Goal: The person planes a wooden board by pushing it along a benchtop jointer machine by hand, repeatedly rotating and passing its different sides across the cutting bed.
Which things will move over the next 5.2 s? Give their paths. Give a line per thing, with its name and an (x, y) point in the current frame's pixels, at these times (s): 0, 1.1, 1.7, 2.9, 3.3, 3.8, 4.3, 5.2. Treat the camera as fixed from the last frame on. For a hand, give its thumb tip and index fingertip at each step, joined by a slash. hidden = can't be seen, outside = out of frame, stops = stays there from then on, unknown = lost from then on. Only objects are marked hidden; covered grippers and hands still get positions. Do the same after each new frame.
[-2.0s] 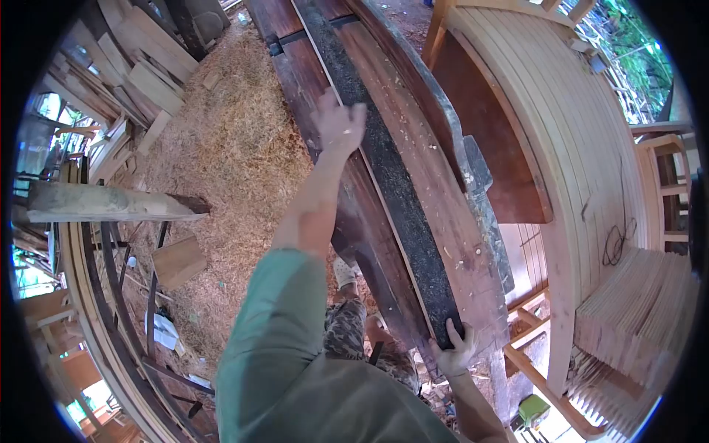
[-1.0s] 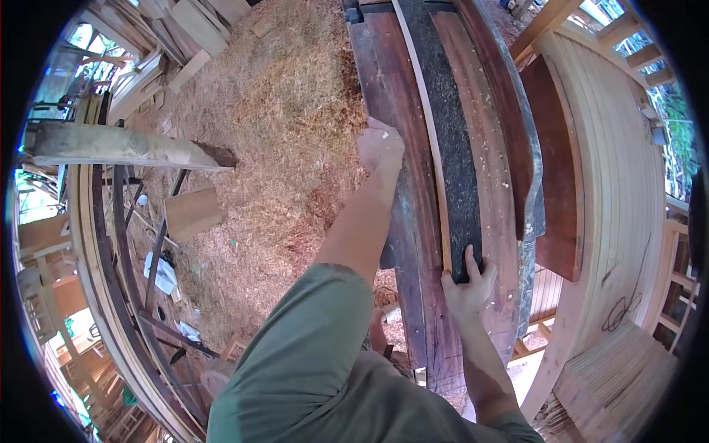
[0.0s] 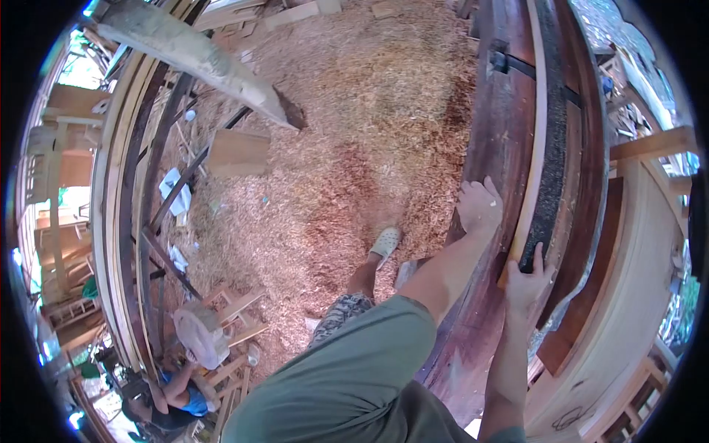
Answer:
long dark wooden board: (549, 127) (559, 80) (557, 51) outside hidden hidden hidden (511, 280)
left hand: (483, 177)/(470, 188) (489, 182)/(475, 193) (489, 182)/(474, 191) (320, 325)/(316, 317) (301, 327)/(303, 322) (301, 327)/(306, 325) (324, 309)/(328, 308) (304, 309)/(307, 307)
right hand: (514, 262)/(539, 243) (539, 149)/(559, 138) (537, 108)/(567, 117) outside unknown

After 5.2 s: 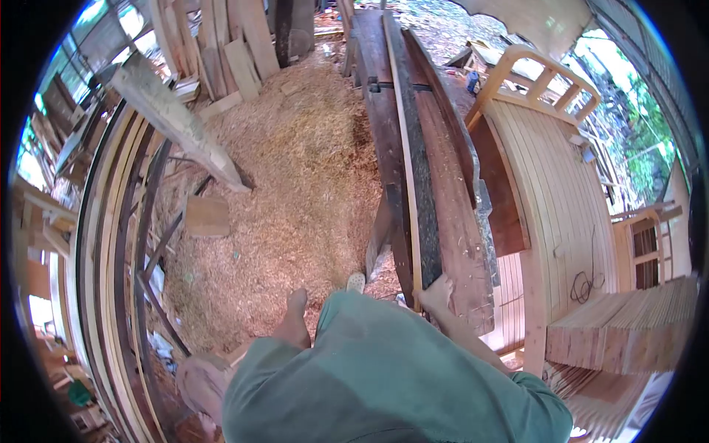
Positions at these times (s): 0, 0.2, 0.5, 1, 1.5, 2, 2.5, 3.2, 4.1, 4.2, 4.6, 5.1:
long dark wooden board: (413, 150) (420, 149) (422, 163) (444, 221) (446, 244) (434, 194) (429, 171) (424, 149) (415, 105) (412, 100) (405, 80) (397, 63)
left hand: (305, 291)/(306, 294) (313, 284)/(311, 285) (373, 211)/(364, 213) (461, 233)/(450, 230) (467, 245)/(456, 234) (441, 167)/(432, 158) (426, 130)/(414, 127) (394, 137)/(386, 146) stops
right hand: (416, 290)/(441, 277) (423, 307)/(449, 293) (429, 329)/(455, 317) (450, 415)/(471, 406) (447, 417)/(469, 415) (437, 351)/(462, 335) (436, 308)/(460, 289) (428, 225)/(451, 213) (417, 152)/(436, 147) (415, 144)/(434, 140) (406, 112)/(424, 108) (396, 86)/(413, 82)

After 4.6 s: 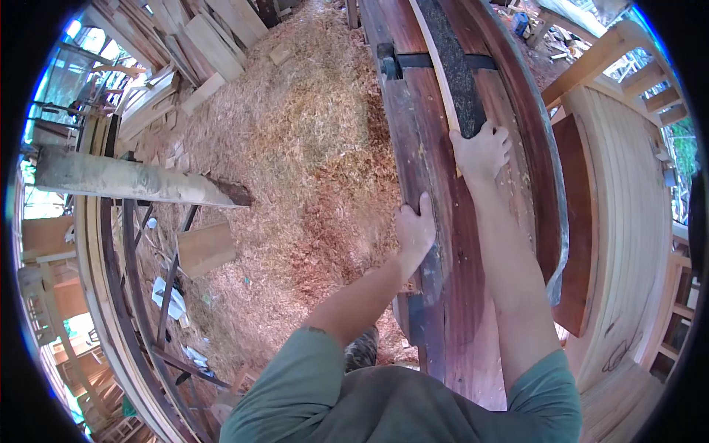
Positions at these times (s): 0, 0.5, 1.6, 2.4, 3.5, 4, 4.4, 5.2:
long dark wooden board: (452, 61) (432, 20) (490, 380) (473, 391) (430, 357) (396, 334) (400, 340) (445, 393)
left hand: (425, 195)/(410, 209) (425, 191)/(411, 205) (494, 389)/(486, 377) (494, 380)/(474, 363) (489, 312)/(488, 296) (502, 123)/(491, 112) (521, 206)/(516, 190) (513, 284)/(516, 251)
right hand: (457, 135)/(492, 125) (434, 73)/(469, 62) outside outside (442, 442)/(473, 431) (468, 396)/(468, 398) (466, 397)/(468, 398) (471, 401)/(473, 400)

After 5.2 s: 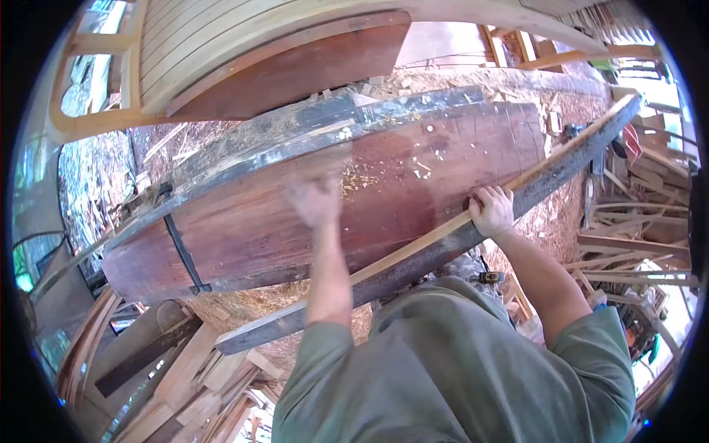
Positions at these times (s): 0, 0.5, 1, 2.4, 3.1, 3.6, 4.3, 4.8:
long dark wooden board: (452, 240) (473, 228) (490, 218) (414, 262) (385, 183) (346, 156) (339, 155) (334, 155)
left hand: (330, 175)/(300, 176) (380, 217)/(345, 213) (413, 58)/(380, 49) (304, 305)/(301, 327) (295, 181)/(283, 220) (286, 172)/(292, 179) (272, 171)/(261, 181) (268, 173)/(260, 183)
right hand: (474, 201)/(476, 195) (477, 201)/(480, 195) (480, 200)/(483, 196) (569, 150)/(578, 163) (586, 117)/(584, 129) (597, 109)/(580, 108) (580, 131)/(571, 98) (582, 128)/(575, 109)

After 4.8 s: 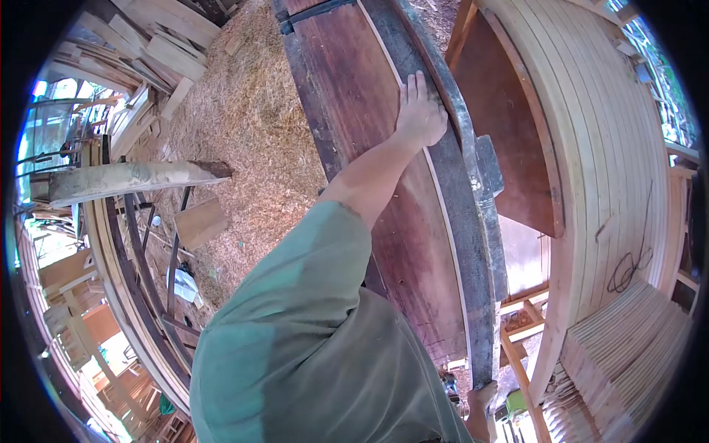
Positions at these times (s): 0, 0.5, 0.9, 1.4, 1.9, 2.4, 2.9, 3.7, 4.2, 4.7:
long dark wooden board: (449, 172) (445, 151) (430, 113) (419, 94) (438, 159) (440, 153) (439, 138) (432, 111) (426, 93) (416, 71)
left hand: (441, 111)/(425, 99) (429, 82)/(413, 71) (410, 41)/(397, 33) (397, 25)/(386, 16) (443, 116)/(427, 106) (435, 96)/(419, 89) (430, 83)/(416, 76) (422, 69)/(409, 63) (414, 55)/(405, 47) (403, 35)/(395, 27)
right hand: (478, 390)/(492, 381) (474, 381)/(490, 372) (472, 360)/(491, 348) (467, 346)/(488, 333) (472, 390)/(492, 383) (469, 390)/(492, 382) (471, 384)/(493, 375) (477, 376)/(493, 365) (474, 366)/(490, 356) (471, 350)/(491, 340)

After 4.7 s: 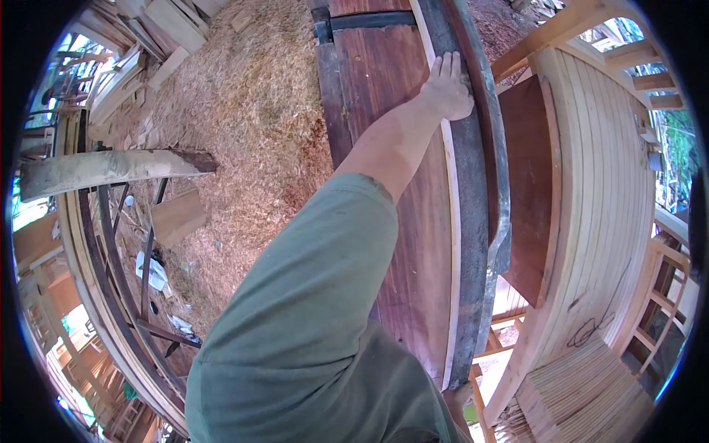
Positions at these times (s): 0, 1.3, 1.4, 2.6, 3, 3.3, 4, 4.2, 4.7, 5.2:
long dark wooden board: (464, 138) (462, 108) (460, 103) (458, 90) (451, 73) (443, 47) (435, 16) (435, 16) (430, 14) outside
left hand: (469, 97)/(458, 79) (459, 59)/(452, 43) (459, 57)/(451, 44) (446, 13)/(438, 2) outside outside outside outside outside outside
right hand: (447, 391)/(465, 384) (450, 376)/(469, 368) (451, 374)/(469, 367) (460, 344)/(477, 337) (450, 326)/(480, 319) (454, 303)/(483, 296) (461, 206)/(478, 181) (458, 197)/(467, 175) (455, 168)/(461, 149) (447, 112)/(454, 93)

